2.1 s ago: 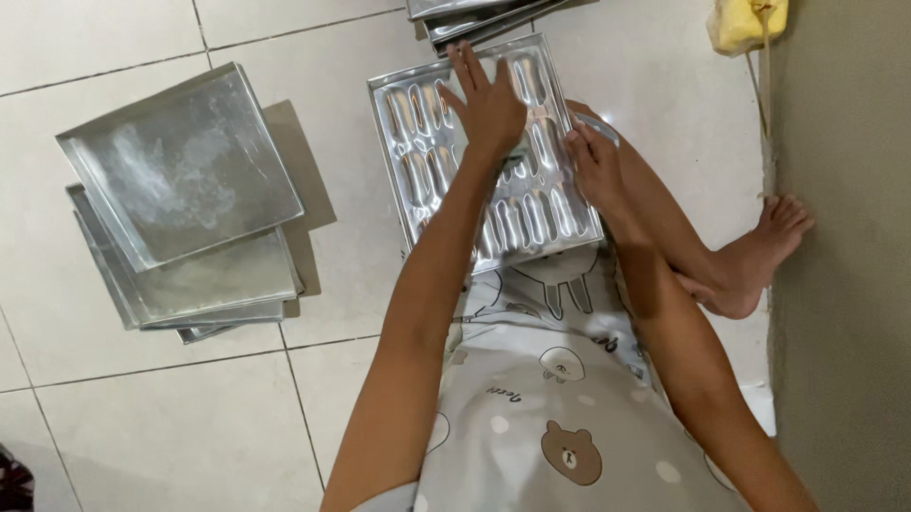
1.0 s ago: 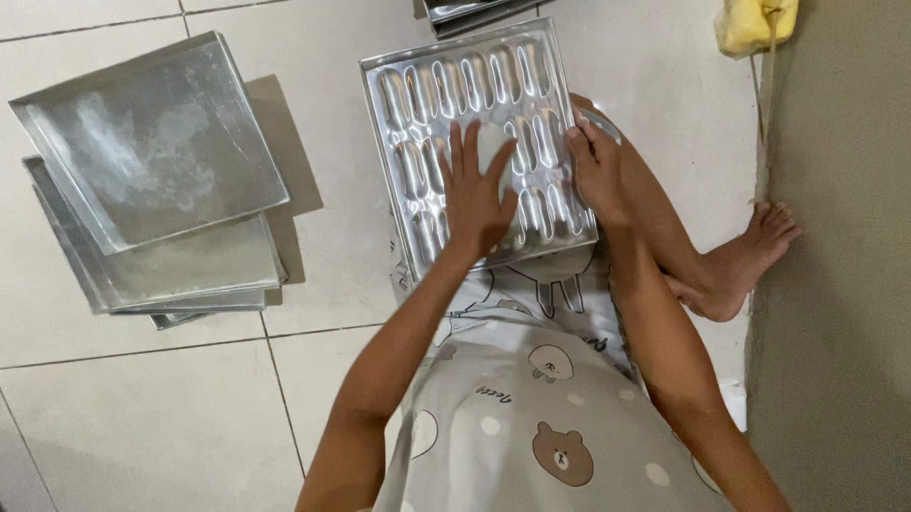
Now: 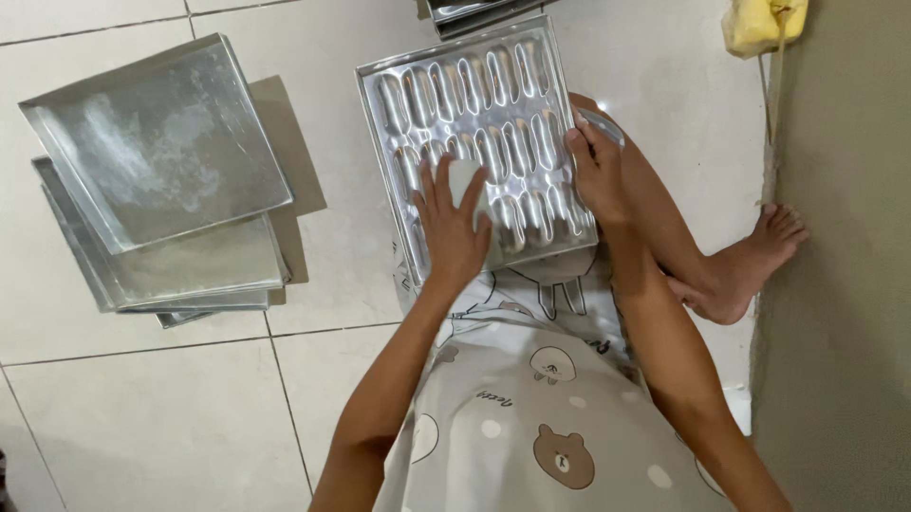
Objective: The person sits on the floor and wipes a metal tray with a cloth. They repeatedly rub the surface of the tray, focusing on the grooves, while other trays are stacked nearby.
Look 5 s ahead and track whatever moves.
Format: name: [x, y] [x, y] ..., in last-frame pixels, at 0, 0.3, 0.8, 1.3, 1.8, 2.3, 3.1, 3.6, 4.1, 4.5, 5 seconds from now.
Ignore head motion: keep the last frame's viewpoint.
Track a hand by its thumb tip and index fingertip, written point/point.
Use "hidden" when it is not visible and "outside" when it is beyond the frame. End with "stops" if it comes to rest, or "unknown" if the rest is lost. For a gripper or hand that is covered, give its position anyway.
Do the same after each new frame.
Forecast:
pale green cloth: [470, 203] [429, 119] [448, 228] [434, 124] [470, 149] [498, 203] [525, 202] [520, 91] [552, 132] [552, 152] [536, 74]
left hand: [480, 212]/[484, 167] [419, 103]/[425, 53] [456, 234]/[457, 194] [447, 130]/[438, 86] [483, 151]/[480, 107] [511, 205]/[508, 165] [531, 215]/[535, 165] [526, 81]/[523, 28] [558, 123]/[564, 77] [556, 148]/[569, 104] [540, 59]/[535, 10]
right hand: [573, 132]/[569, 108] [578, 131]/[580, 105] [557, 134]/[562, 113] [578, 135]/[572, 124] [568, 137]/[567, 124] [575, 134]/[574, 113] [566, 137]/[561, 120] [578, 136]/[564, 160] [584, 136]/[579, 110] [582, 139]/[575, 111] [578, 138]/[571, 114]

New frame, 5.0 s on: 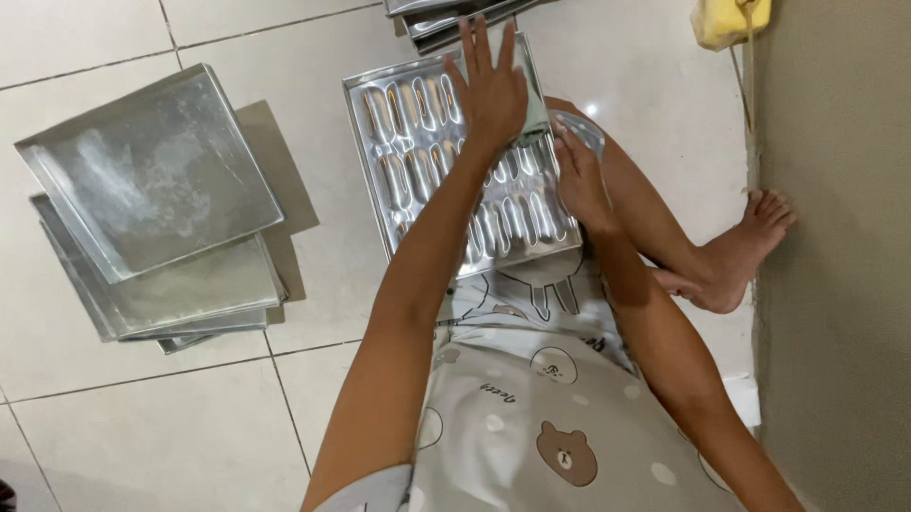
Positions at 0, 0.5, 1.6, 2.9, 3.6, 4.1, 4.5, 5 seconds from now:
grooved metal baking tray: [463, 159] [464, 161] [462, 158] [462, 169] [460, 167] [502, 166] [489, 161] [493, 166]
pale green cloth: [514, 81] [547, 196] [508, 87] [507, 187] [487, 207] [472, 136] [471, 216] [448, 178]
left hand: [516, 67]/[507, 20] [544, 196]/[554, 149] [510, 66]/[494, 15] [531, 211]/[526, 153] [498, 221]/[497, 168] [492, 137]/[481, 85] [486, 227]/[494, 180] [457, 186]/[454, 133]
right hand: [558, 139]/[550, 116] [562, 139]/[554, 115] [557, 131]/[544, 111] [547, 139]/[544, 121] [549, 140]/[543, 126] [591, 139]/[586, 116] [576, 145]/[574, 128] [582, 156]/[578, 141]

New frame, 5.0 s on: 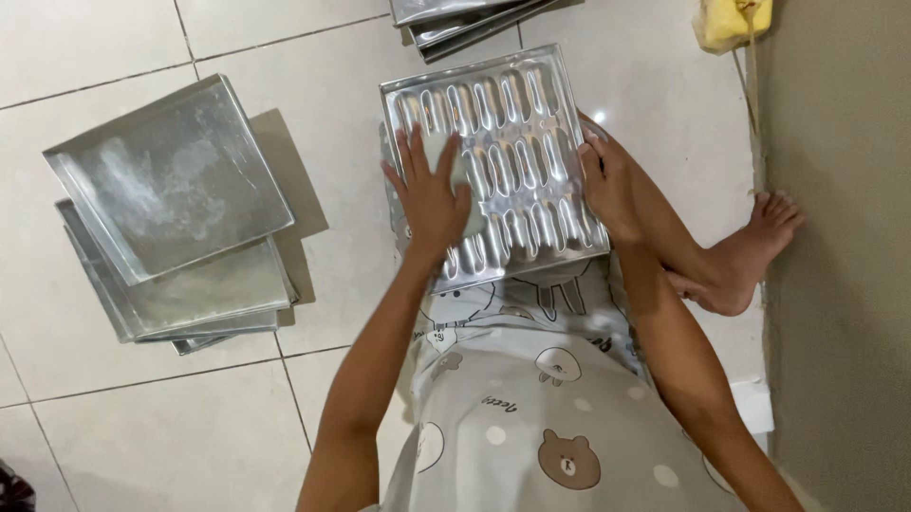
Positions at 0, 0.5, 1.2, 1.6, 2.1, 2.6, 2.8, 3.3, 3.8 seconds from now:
pale green cloth: [451, 179] [446, 120] [479, 130] [517, 206] [502, 101] [554, 182] [555, 104] [561, 188] [541, 103]
left hand: [459, 188]/[456, 136] [452, 107]/[439, 52] [492, 121]/[479, 72] [528, 212]/[527, 149] [514, 92]/[494, 40] [568, 180]/[563, 128] [562, 95]/[553, 50] [564, 182]/[575, 136] [428, 127]/[377, 95]
right hand: [583, 157]/[579, 143] [586, 150]/[584, 125] [582, 151]/[582, 127] [581, 144]/[578, 129] [579, 146]/[574, 133] [581, 141]/[573, 125] [591, 147]/[577, 122] [584, 147]/[576, 124] [592, 149]/[585, 133]

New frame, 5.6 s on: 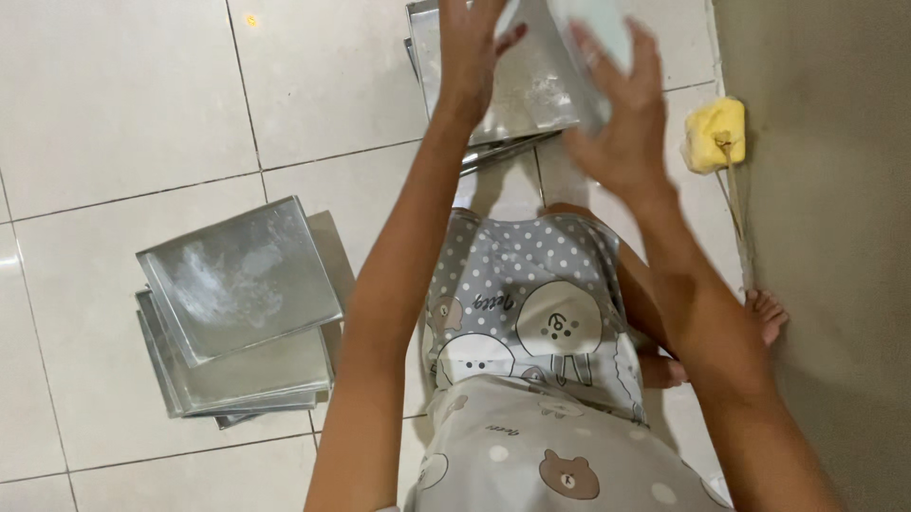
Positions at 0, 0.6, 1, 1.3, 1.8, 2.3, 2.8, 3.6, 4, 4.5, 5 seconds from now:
grooved metal baking tray: [569, 64] [525, 250] [523, 250] [525, 246] [528, 242] [527, 244] [530, 243] [535, 248] stops
pale green cloth: [598, 36] [481, 256] [481, 242] [479, 259] [488, 284] [475, 198] [485, 207] [503, 192] [520, 266] [528, 275] [535, 197]
right hand: [569, 126]/[585, 33] [481, 292]/[474, 273] [481, 274]/[480, 235] [473, 291]/[472, 257] [486, 320]/[477, 281] [469, 238]/[470, 201] [477, 246]/[479, 206] [494, 226]/[501, 187] [514, 300]/[514, 258] [523, 306]/[523, 262] [528, 233]/[535, 194]

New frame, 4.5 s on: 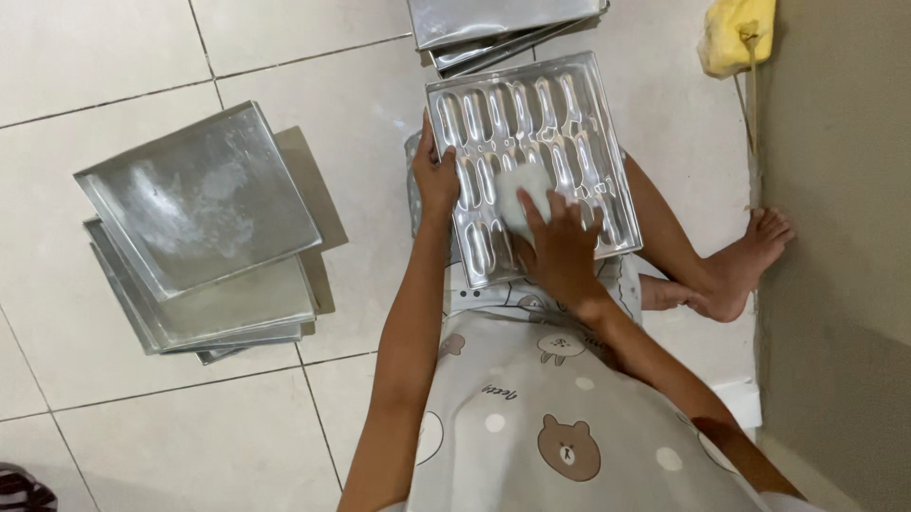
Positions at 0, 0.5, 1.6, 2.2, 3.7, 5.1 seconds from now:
pale green cloth: [525, 198] [534, 108] [573, 144] [595, 171] [470, 109] [590, 132]
right hand: [520, 231]/[521, 181] [525, 151]/[534, 104] [560, 176]/[574, 131] [585, 197]/[597, 161] [486, 143]/[476, 97] [609, 132]/[622, 107]

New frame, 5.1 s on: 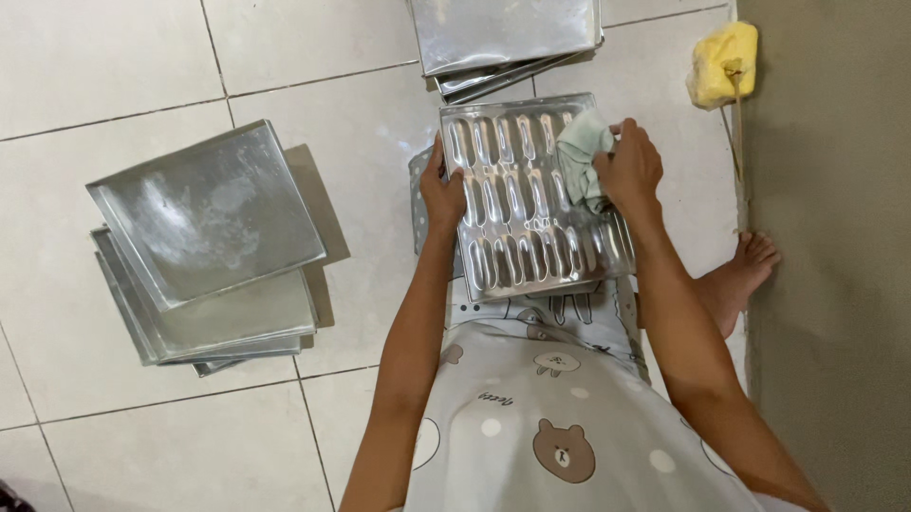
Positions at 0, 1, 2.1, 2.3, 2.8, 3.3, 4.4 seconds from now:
pale green cloth: [584, 156] [581, 157] [562, 197] [554, 186] [540, 210] [528, 124] [484, 188]
left hand: [458, 170]/[435, 134] [461, 173]/[439, 135] [461, 172]/[439, 136] [461, 169]/[440, 135] [460, 171]/[439, 134] [459, 171]/[438, 135] [446, 156]/[439, 138]
right hand: [602, 156]/[613, 133] [572, 185]/[600, 146] [551, 239]/[554, 190] [543, 221]/[549, 176] [527, 247]/[533, 200] [514, 165]/[523, 125] [476, 233]/[478, 185]

